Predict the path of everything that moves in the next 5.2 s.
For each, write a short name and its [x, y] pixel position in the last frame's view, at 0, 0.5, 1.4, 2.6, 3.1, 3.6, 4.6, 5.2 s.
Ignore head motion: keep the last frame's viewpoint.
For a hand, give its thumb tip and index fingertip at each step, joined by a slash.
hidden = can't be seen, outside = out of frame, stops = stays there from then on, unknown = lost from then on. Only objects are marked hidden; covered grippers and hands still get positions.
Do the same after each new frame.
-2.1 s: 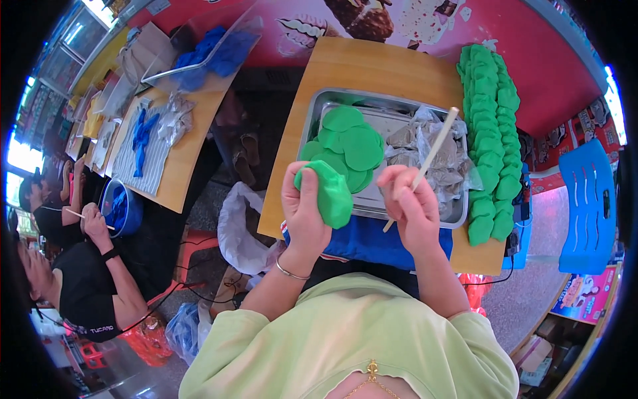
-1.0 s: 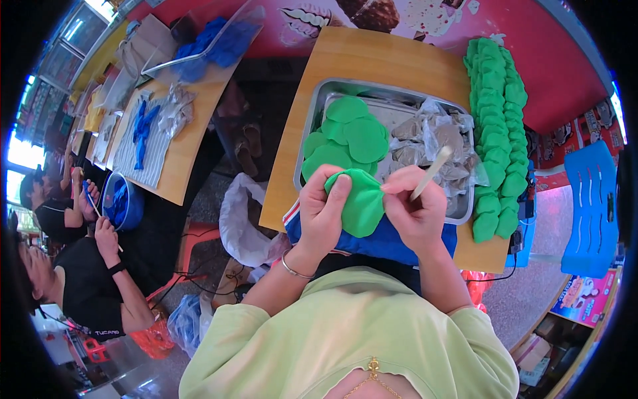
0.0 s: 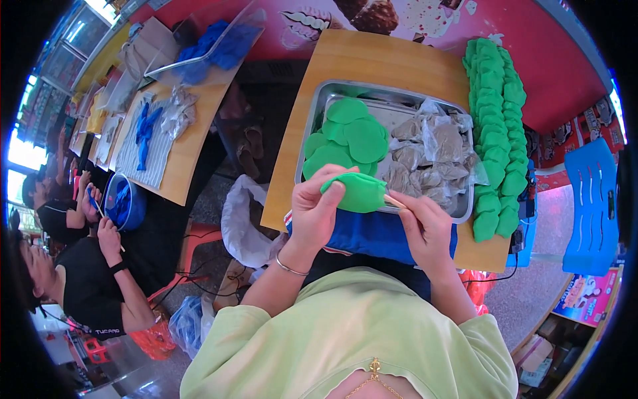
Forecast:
green fabric pouch: [358, 193] [363, 190] [343, 175] stops
wooden stick: [403, 206] [397, 210] [425, 190] [427, 194] [426, 193] [429, 188] [471, 270] [462, 288]
left hand: [338, 181]/[351, 175] [337, 186]/[358, 178] [335, 159]/[327, 137] [290, 337]/[293, 327] [297, 333]/[301, 322] [298, 339]/[301, 328] [288, 315]/[294, 306] [292, 313]/[298, 303]
right hand: [402, 209]/[398, 192] [402, 213]/[392, 204] [432, 208]/[426, 194] [434, 211]/[426, 200] [434, 210]/[425, 201] [437, 205]/[427, 197] [474, 272]/[477, 268] [463, 291]/[464, 288]

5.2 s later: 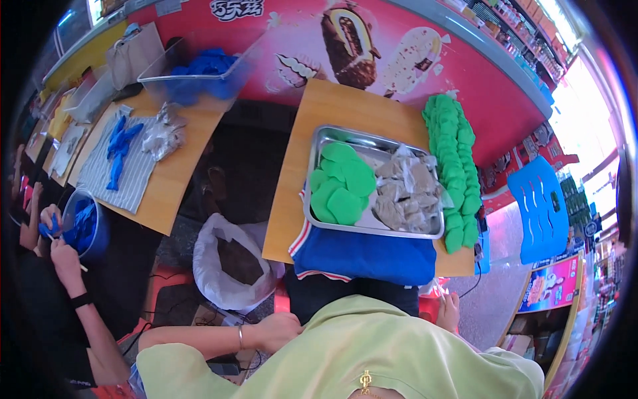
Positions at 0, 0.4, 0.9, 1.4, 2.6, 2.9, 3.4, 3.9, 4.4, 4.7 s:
wooden stick: [443, 297] [447, 292] [447, 296] [441, 303] [424, 219] [417, 216] [408, 208] stops
small plastic bag of brown filling: [387, 211] [387, 211] [387, 211] [387, 211] [388, 209] [386, 210] [385, 244] [379, 257] [428, 218] [408, 229]
left hand: [299, 347]/[301, 336] [304, 343]/[309, 333] [304, 344]/[309, 335] [295, 345]/[303, 334] [367, 247]/[370, 238] [386, 241]/[385, 229] [378, 235]/[371, 232] [379, 246]/[377, 245] [349, 225]/[377, 222] [357, 220]/[388, 216]
right hand: [445, 298]/[445, 296] [449, 296]/[447, 295] [449, 298]/[448, 298] [445, 299]/[444, 297] [392, 212]/[394, 203] [387, 210]/[388, 200] [399, 225]/[382, 222] [382, 246]/[377, 240] [426, 206]/[426, 213] [414, 213]/[417, 213]

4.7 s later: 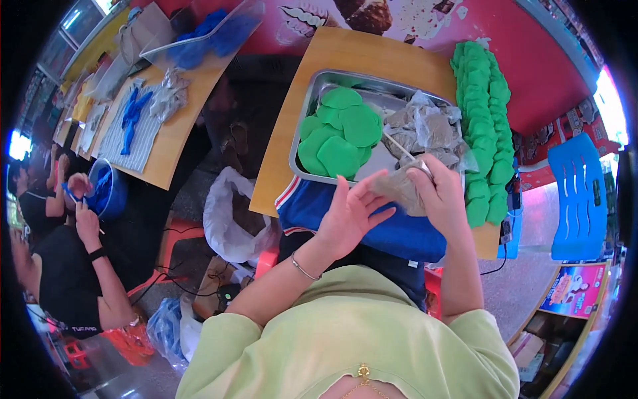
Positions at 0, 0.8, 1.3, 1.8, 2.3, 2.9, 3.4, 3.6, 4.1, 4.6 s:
green fabric pouch: [338, 157] [338, 157] [338, 157] [338, 157] [338, 157] [338, 157] [338, 157] [356, 156] [363, 147] [377, 145]
small plastic bag of brown filling: [405, 189] [403, 206] [399, 206] [398, 201] [396, 209] [388, 231] [387, 225] [383, 224] [400, 212] [392, 167]
left hand: [344, 171]/[387, 169] [377, 192]/[391, 189] [373, 197]/[391, 188] [371, 190]/[398, 183] [388, 207]/[395, 192] [394, 224]/[403, 216] [378, 149]/[365, 151] [368, 148]/[345, 142] [375, 138]/[368, 136] [382, 137]/[382, 138]
right hand: [415, 168]/[421, 170] [422, 191]/[418, 194] [416, 184]/[418, 181] [423, 169]/[426, 169] [426, 176]/[424, 179] [393, 250]/[388, 194] [386, 218]/[378, 210] [387, 213]/[381, 205] [403, 200]/[393, 197] [393, 153]/[393, 153]

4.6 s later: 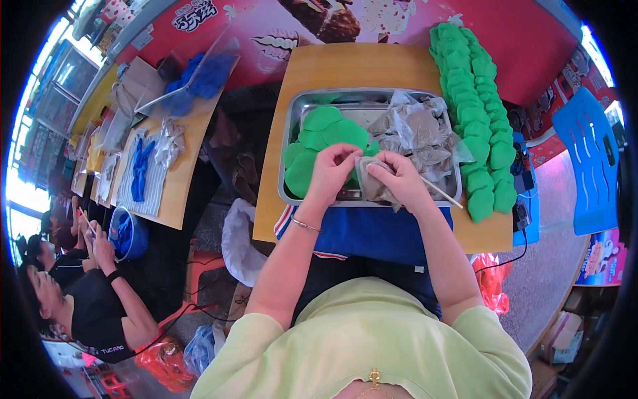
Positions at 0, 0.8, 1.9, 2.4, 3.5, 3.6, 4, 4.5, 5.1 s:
green fabric pouch: [357, 162] [365, 161] [367, 162] [374, 159] [371, 157] [372, 156] [377, 149] [375, 152] [373, 154]
small plastic bag of brown filling: [375, 181] [383, 173] [389, 174] [391, 172] [388, 174] stops
left hand: [361, 153]/[362, 153] [368, 160]/[368, 157] [371, 162]/[371, 159] [377, 168]/[374, 165] [380, 174]/[374, 166] [378, 175]/[370, 169] [372, 164]/[370, 159] [375, 168]/[374, 164] [376, 172]/[372, 165]
right hand: [373, 167]/[373, 167] [378, 158]/[382, 154] [381, 157]/[387, 153] [385, 161]/[392, 157] [382, 164]/[389, 161] [381, 164]/[386, 158] [379, 166]/[383, 158] [384, 161]/[386, 153] [382, 164]/[381, 152]

